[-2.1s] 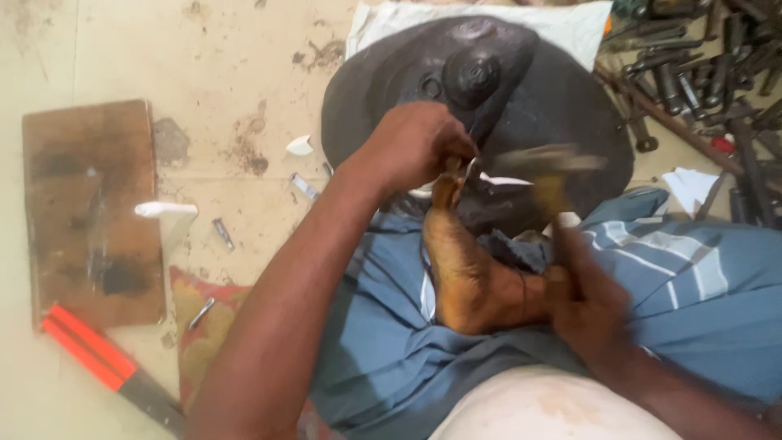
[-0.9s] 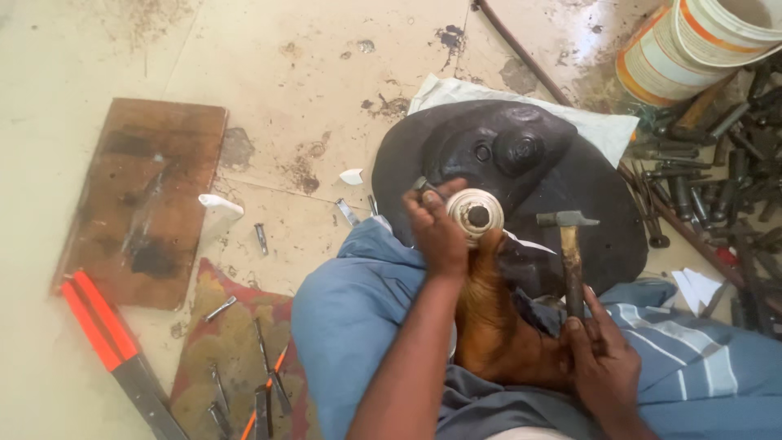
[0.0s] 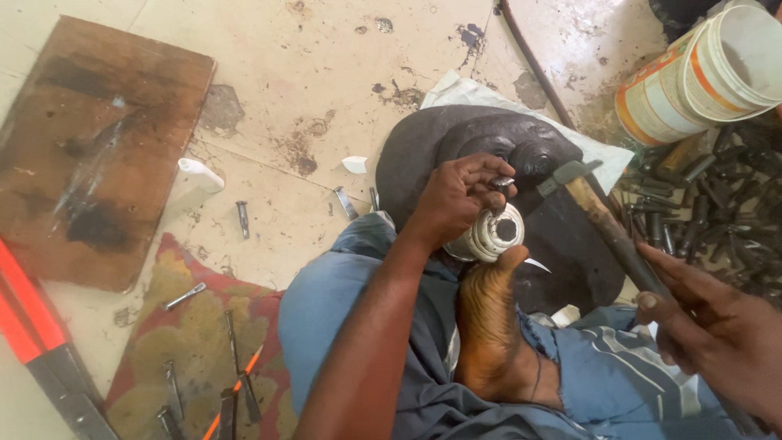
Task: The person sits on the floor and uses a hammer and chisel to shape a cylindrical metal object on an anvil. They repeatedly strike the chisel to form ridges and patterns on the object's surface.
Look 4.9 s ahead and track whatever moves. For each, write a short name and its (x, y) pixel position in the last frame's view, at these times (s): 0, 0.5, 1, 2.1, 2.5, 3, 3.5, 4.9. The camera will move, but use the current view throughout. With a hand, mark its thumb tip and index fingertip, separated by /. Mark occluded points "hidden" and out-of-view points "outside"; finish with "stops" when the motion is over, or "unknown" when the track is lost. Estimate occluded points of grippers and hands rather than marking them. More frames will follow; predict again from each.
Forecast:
wooden-handled hammer: (621, 244) (601, 225) (575, 199) (525, 292) (519, 332) (545, 285) (504, 416) (533, 313)
short flat steel chisel: (501, 187) (498, 186) (484, 194) (462, 234) (463, 243) (466, 247) (468, 250) (473, 253)
left hand: (501, 199)/(510, 173) (498, 198)/(503, 162) (488, 200)/(478, 164) (466, 241)/(448, 216) (468, 255)/(448, 235) (462, 261)/(439, 236) (473, 258)/(442, 238) (474, 263)/(449, 243)
right hand: (647, 300)/(656, 253) (693, 240)/(682, 231) (637, 264)/(623, 210) (620, 364)/(566, 313) (620, 401)/(557, 352) (620, 384)/(572, 326) (604, 395)/(547, 348) (624, 386)/(576, 340)

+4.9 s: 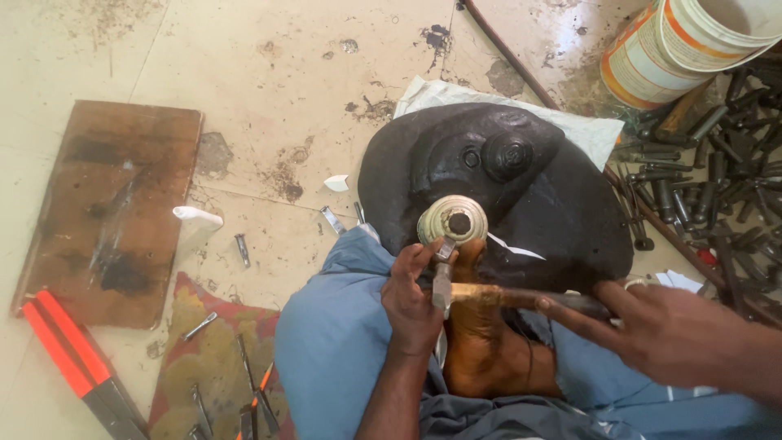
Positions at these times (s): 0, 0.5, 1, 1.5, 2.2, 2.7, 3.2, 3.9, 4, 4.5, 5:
wooden-handled hammer: (525, 298) (531, 358) (544, 353) (549, 331) (549, 339) (556, 370) (584, 300) (581, 321) (583, 311) (617, 219) (562, 338)
short flat steel chisel: (446, 249) (446, 252) (452, 255) (455, 256) (427, 258) (441, 254) (423, 255) (418, 182) (438, 187) (435, 182) hidden
left hand: (450, 259)/(419, 244) (451, 259)/(419, 248) (453, 264)/(428, 254) (460, 268)/(434, 254) (435, 259)/(401, 250) (445, 262)/(413, 247) (423, 255)/(398, 243) (422, 189)/(417, 163) (437, 190)/(435, 163) (428, 185)/(430, 160) (368, 185)/(361, 173)
right hand: (623, 359)/(570, 320) (612, 370)/(594, 347) (625, 354)/(574, 339) (626, 340)/(615, 324) (634, 363)/(581, 338) (618, 372)/(601, 329) (618, 350)/(600, 303) (595, 344)/(598, 332) (598, 342)/(600, 318) (648, 279)/(652, 231) (590, 358)/(576, 345)

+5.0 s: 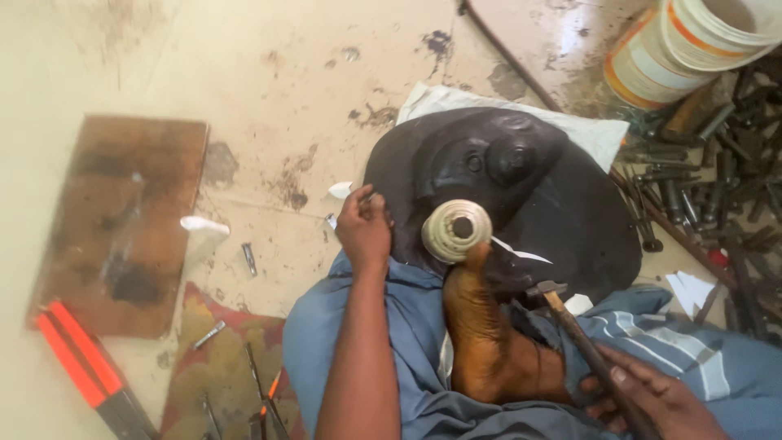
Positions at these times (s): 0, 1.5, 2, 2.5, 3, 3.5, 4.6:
wooden-handled hammer: (583, 345) (541, 379) (585, 383) (590, 385) (592, 385) (589, 385) (601, 393)
silver embossed cylindrical workpiece: (457, 231) (452, 331) outside outside outside outside outside
left hand: (378, 199)/(372, 188) (473, 330)/(430, 254) outside/(554, 388) outside/(548, 385) outside/(547, 379) outside/(551, 388) outside/(535, 392)
right hand: (612, 366)/(598, 352) (572, 400)/(547, 375) (604, 386)/(588, 364) (607, 384)/(586, 363) (608, 383)/(589, 363) (611, 382)/(587, 361) (616, 386)/(592, 363)

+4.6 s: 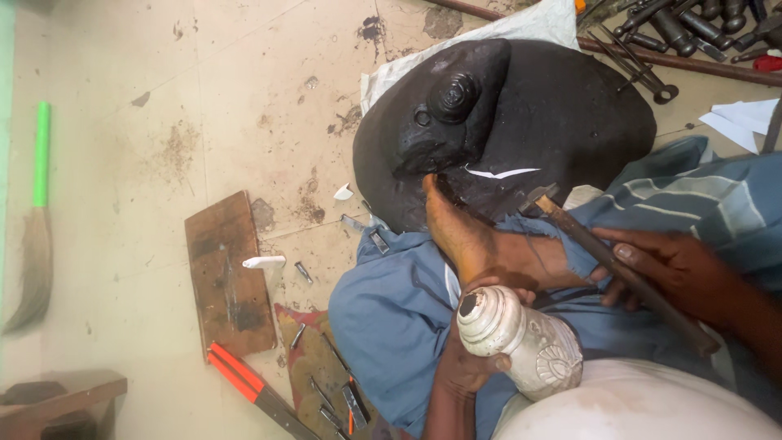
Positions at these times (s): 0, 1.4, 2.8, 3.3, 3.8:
wooden-handled hammer: (607, 259) (582, 246) (484, 194) (435, 187) (431, 147)
silver embossed cylindrical workpiece: (522, 342) (410, 188) (396, 187) (393, 176) (395, 175)
left hand: (508, 367)/(496, 277) (427, 216)/(377, 197) (424, 211)/(367, 187) (418, 204)/(372, 184) (419, 204)/(372, 182)
right hand: (613, 246)/(596, 234) (609, 254)/(593, 239) (508, 225)/(489, 179) (479, 204)/(431, 178) (465, 186)/(437, 149)

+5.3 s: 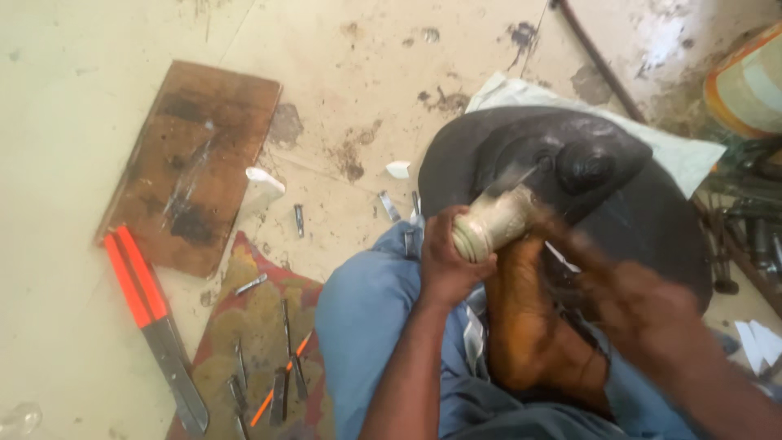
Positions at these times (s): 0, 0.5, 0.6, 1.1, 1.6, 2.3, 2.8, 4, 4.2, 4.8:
wooden-handled hammer: (580, 248) (550, 266) (580, 249) (545, 270) (614, 244) (551, 275) (567, 256) (577, 243) (534, 265) (568, 261)
silver embossed cylindrical workpiece: (492, 224) (491, 219) (492, 222) (494, 216) (491, 206) (488, 219) stops
right hand: (592, 286)/(581, 245) (594, 319)/(557, 257) (596, 300)/(583, 241) (582, 323)/(556, 267) (597, 298)/(603, 267) (570, 307)/(564, 286) (569, 302)/(575, 261) (586, 300)/(576, 257) (569, 323)/(562, 294) (571, 301)/(572, 250)

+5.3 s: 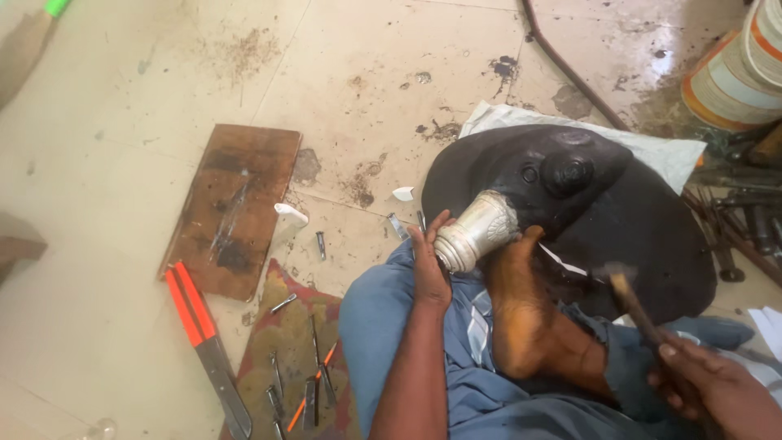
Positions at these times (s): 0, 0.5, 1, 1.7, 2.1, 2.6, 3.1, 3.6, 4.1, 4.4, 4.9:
wooden-handled hammer: (651, 336) (634, 352) (635, 350) (628, 350) (626, 348) (637, 352) (605, 355) (617, 345) (623, 337) (627, 332) (637, 343)
silver embossed cylindrical workpiece: (477, 231) (498, 246) (502, 249) (525, 253) (517, 250) (538, 246) (528, 239) (507, 233) stops
left hand: (409, 231)/(447, 215) (442, 239)/(442, 221) (443, 244)/(435, 224) (482, 279)/(463, 228) (483, 280)/(452, 220) (500, 278)/(485, 217) (518, 255)/(471, 189) (514, 237)/(481, 190) (519, 242)/(508, 199) (362, 294)/(354, 283) (306, 362)/(300, 363)
right hand: (664, 344)/(660, 332) (660, 364)/(648, 341) (663, 367)/(639, 344) (655, 374)/(639, 352) (660, 371)/(643, 348) (663, 374)/(646, 354) (631, 374)/(615, 351) (601, 355)/(597, 342) (597, 347)/(595, 335) (607, 353)/(606, 343) (639, 374)/(652, 343)

